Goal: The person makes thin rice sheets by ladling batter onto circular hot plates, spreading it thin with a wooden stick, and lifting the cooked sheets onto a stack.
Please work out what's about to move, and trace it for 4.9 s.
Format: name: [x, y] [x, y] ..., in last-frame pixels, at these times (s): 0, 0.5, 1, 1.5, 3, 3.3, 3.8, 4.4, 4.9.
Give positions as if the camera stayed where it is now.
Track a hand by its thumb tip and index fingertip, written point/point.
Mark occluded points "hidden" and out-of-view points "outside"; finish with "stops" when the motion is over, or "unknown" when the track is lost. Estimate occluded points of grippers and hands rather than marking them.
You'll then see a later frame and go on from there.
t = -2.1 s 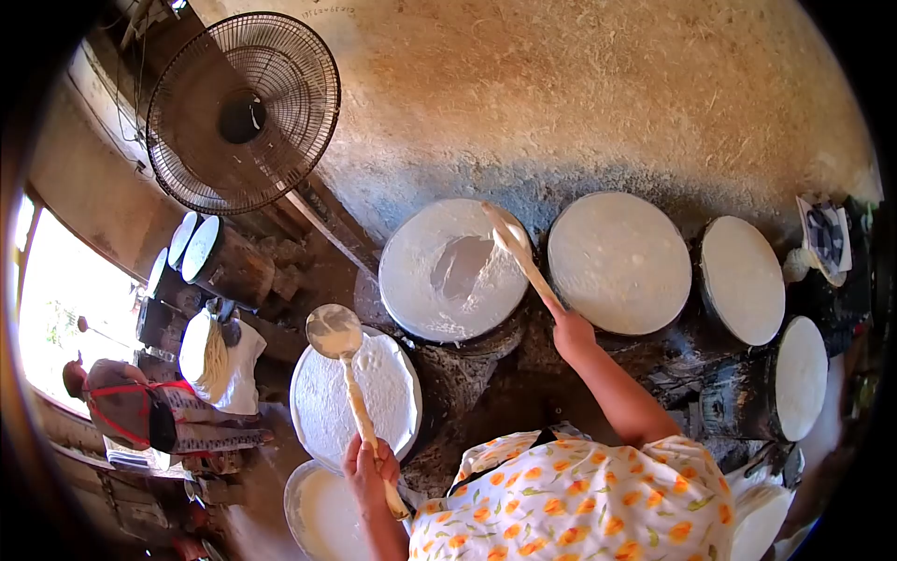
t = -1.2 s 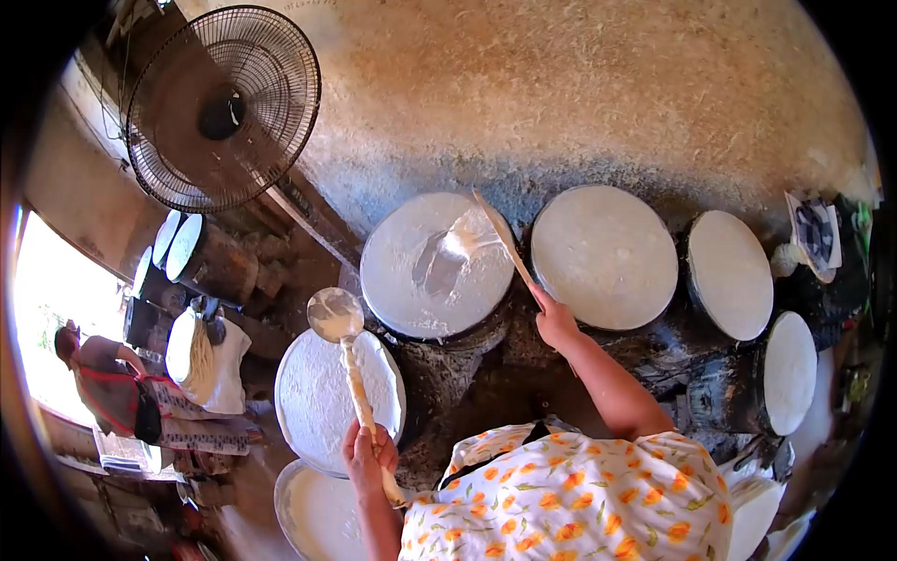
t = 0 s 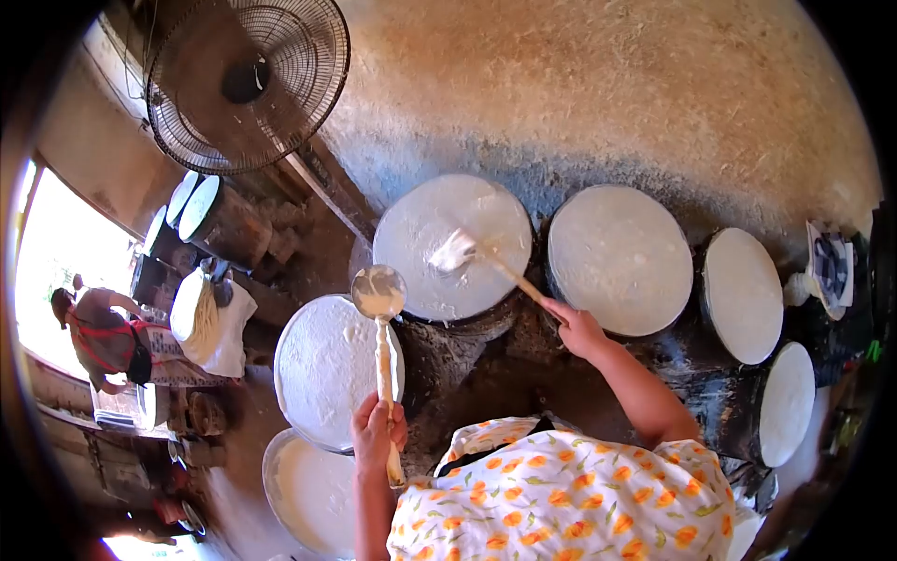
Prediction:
long flat wooden stick: [516, 278] [485, 304] [532, 294] [478, 333] [443, 338] [439, 340] [513, 377] [646, 438] outside
metal ladle with batter-coated wooden handle: [384, 365] [391, 355] [399, 332] [421, 351] [363, 518] stops
thin round white rice sheet: [336, 370] [336, 370] [336, 370] [336, 370] [336, 370] [336, 370] [317, 359] [439, 417] [764, 557]
left hand: [383, 401]/[395, 399] [390, 390]/[401, 395] [403, 356]/[409, 362] [424, 364]/[430, 370] [365, 514]/[369, 516] [357, 472]/[341, 463] [319, 411]/[315, 404] [430, 454]/[416, 428] outside/[751, 556]
right hand: [562, 330]/[538, 308] [546, 349]/[527, 328] [571, 344]/[550, 322] [530, 384]/[510, 358] [493, 376]/[470, 346] [492, 383]/[469, 354] [539, 441]/[538, 409] [625, 507]/[644, 479] outside

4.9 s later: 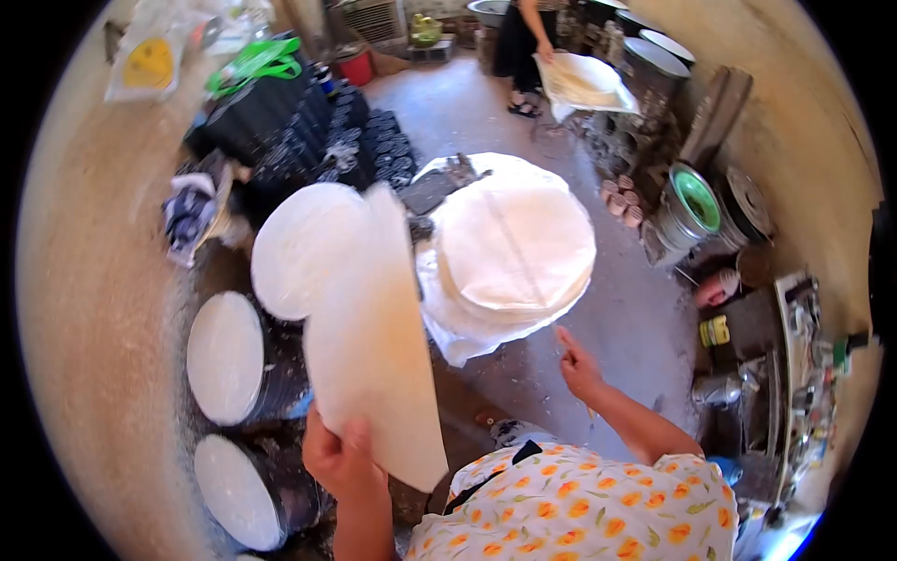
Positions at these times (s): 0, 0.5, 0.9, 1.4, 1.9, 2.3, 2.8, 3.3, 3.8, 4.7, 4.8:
long flat wooden stick: [544, 306] [647, 331] [517, 269] [320, 267] [340, 268] [320, 342] [293, 551] outside outside outside outside
thin round white rice sheet: [373, 344] [518, 242] [511, 239] [511, 239] [511, 239] hidden hidden hidden hidden hidden hidden
left hand: [364, 418]/[359, 409] [462, 275]/[460, 271] [414, 373]/[413, 368] [428, 552]/[429, 549] outside outside outside outside unknown
right hand: [562, 364]/[561, 332] [634, 394]/[646, 370] [565, 349]/[556, 321] [360, 282]/[355, 273] [372, 291]/[386, 283] [376, 355]/[346, 345] [312, 543]/[288, 551] outside outside outside outside

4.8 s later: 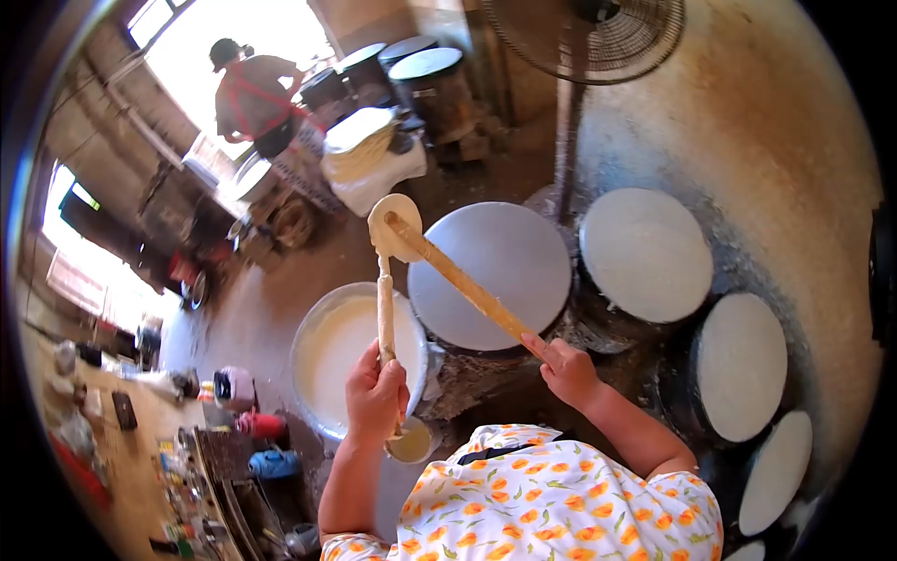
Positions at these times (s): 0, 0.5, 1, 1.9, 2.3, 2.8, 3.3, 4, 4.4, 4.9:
long flat wooden stick: [472, 292] [580, 302] [562, 296] [532, 260] [559, 301] [473, 259] [485, 260] [469, 301] [474, 298] [491, 310]
metal ladle with batter-coated wooden handle: [385, 306] [521, 274] [478, 226] [403, 213] [389, 251] [347, 250] [333, 297] [328, 317] [329, 330] [331, 355]
left hand: [397, 366]/[400, 346] [508, 320]/[508, 300] [440, 279]/[445, 248] [395, 278]/[405, 268] [389, 308]/[401, 298] [346, 315]/[360, 301] [338, 354]/[345, 344] [335, 374]/[342, 362] [338, 386]/[343, 374] [343, 409]/[348, 396]
right hand: [548, 365]/[528, 337] [606, 381]/[600, 348] [587, 402]/[587, 370] [547, 320]/[545, 289] [558, 358]/[564, 329] [500, 317]/[491, 289] [515, 319]/[508, 291] [528, 342]/[507, 321] [544, 327]/[518, 309] [570, 322]/[540, 311]

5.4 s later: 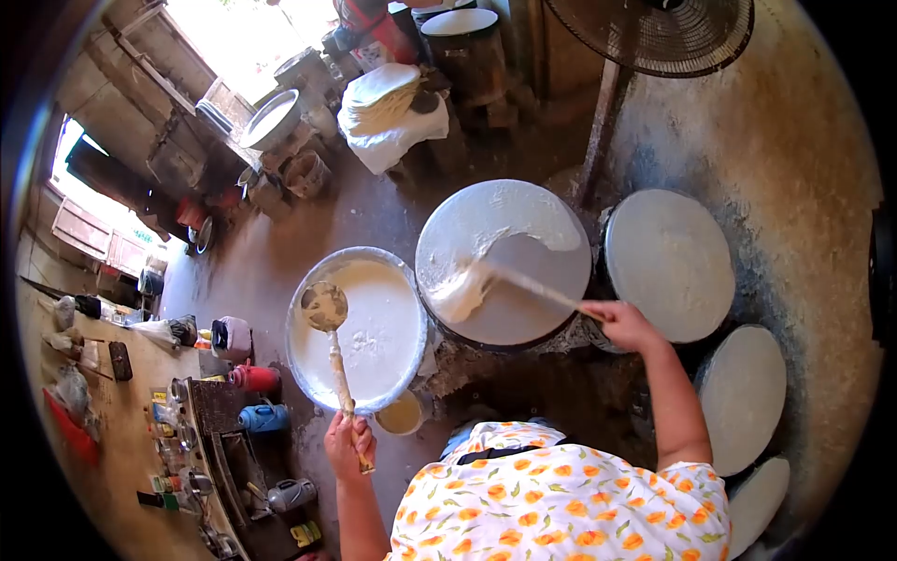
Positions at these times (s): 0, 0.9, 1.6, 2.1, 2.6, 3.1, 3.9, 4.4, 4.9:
long flat wooden stick: [540, 290] [530, 368] [550, 360] [558, 349] [583, 304] [589, 280] [562, 293] [561, 304] [530, 286]
metal ladle with batter-coated wooden handle: [339, 370] [308, 356] [314, 349] [325, 342] [337, 335] [322, 353] [346, 344] [364, 352] [382, 339]
left hand: [345, 417]/[351, 405] [305, 396]/[312, 386] [309, 389]/[316, 382] unknown
right hand: [604, 327]/[579, 306] [546, 439]/[533, 416] [546, 438]/[545, 411] [569, 423]/[562, 400] [597, 365]/[587, 346] [602, 343]/[597, 310] [579, 351]/[571, 322] [567, 377]/[561, 346] [562, 344]/[552, 313]

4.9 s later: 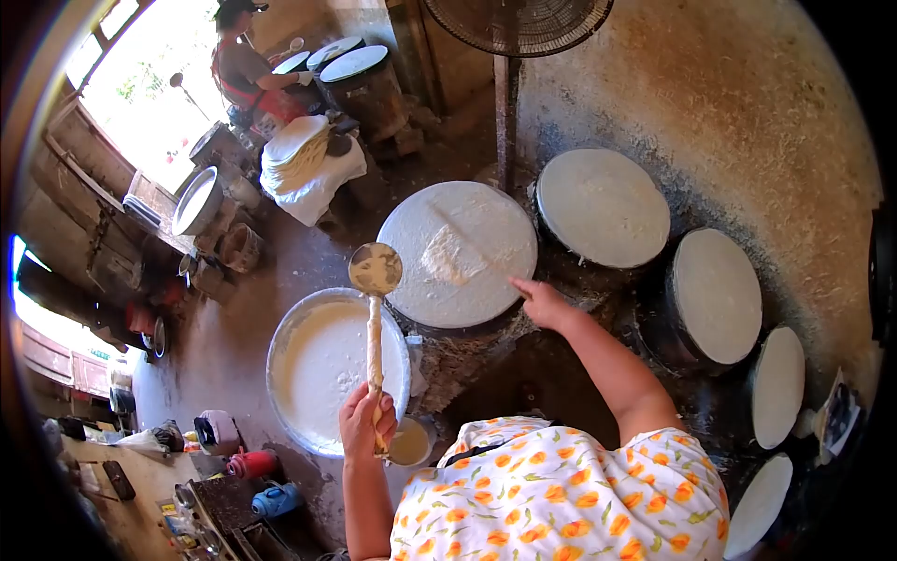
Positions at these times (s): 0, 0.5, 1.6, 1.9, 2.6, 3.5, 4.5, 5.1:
long flat wooden stick: [488, 261] [493, 324] [449, 277] [491, 260] [422, 331] [598, 372] [716, 546] outside
metal ladle with batter-coated wooden handle: [374, 341] [412, 346] [368, 312] [355, 331] [305, 420] [378, 408] hidden hidden
left hand: [372, 391]/[381, 381] [413, 382]/[415, 386] [368, 358]/[380, 349] [337, 395]/[364, 375] [307, 448]/[315, 436] [418, 401]/[420, 405] [686, 381]/[686, 383] [753, 472]/[755, 468]
right hand: [535, 301]/[515, 278] [540, 376]/[522, 349] [519, 342]/[494, 309] [515, 306]/[499, 277] [486, 378]/[460, 356] [608, 444]/[612, 415] [684, 553]/[701, 554] outside

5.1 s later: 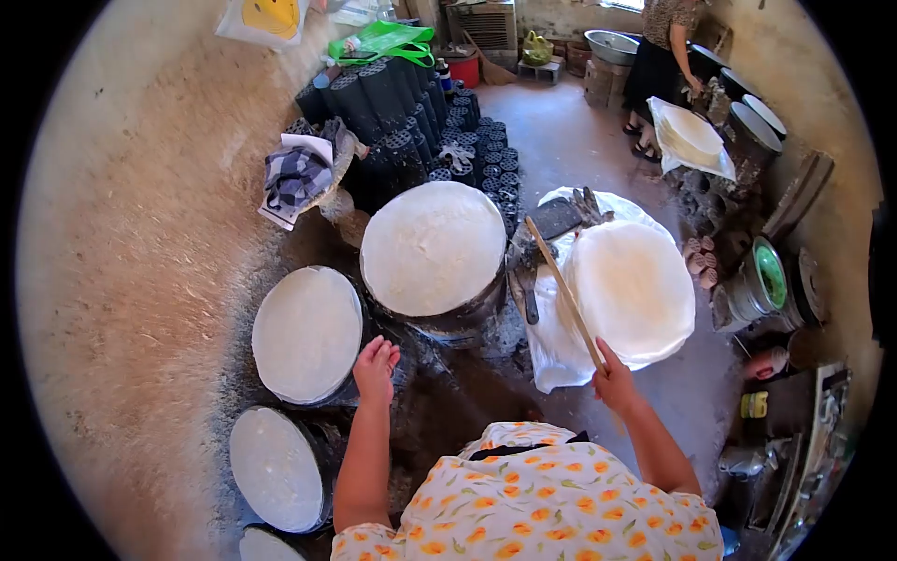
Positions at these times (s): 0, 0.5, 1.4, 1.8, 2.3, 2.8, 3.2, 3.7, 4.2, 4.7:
long flat wooden stick: [572, 306] [576, 292] [600, 300] [674, 344] [713, 375] [546, 287] [377, 363] [392, 373] [375, 382] [375, 369]
thin round white rice sheet: [433, 248] [433, 250] [428, 206] [622, 167] [636, 283] stops
left hand: [384, 347]/[381, 337] [363, 267]/[350, 258] [380, 173]/[375, 176] [593, 203]/[593, 199] [614, 358]/[622, 347] [472, 453]/[466, 437] outside outside outside outside
right hand: [598, 375]/[597, 339] [599, 368]/[601, 334] [604, 377]/[613, 348] [651, 415]/[666, 392] [679, 437]/[695, 417] [598, 348]/[586, 324] [453, 383]/[423, 374] [436, 398]/[418, 374] [416, 404]/[406, 379] [418, 391]/[403, 365]

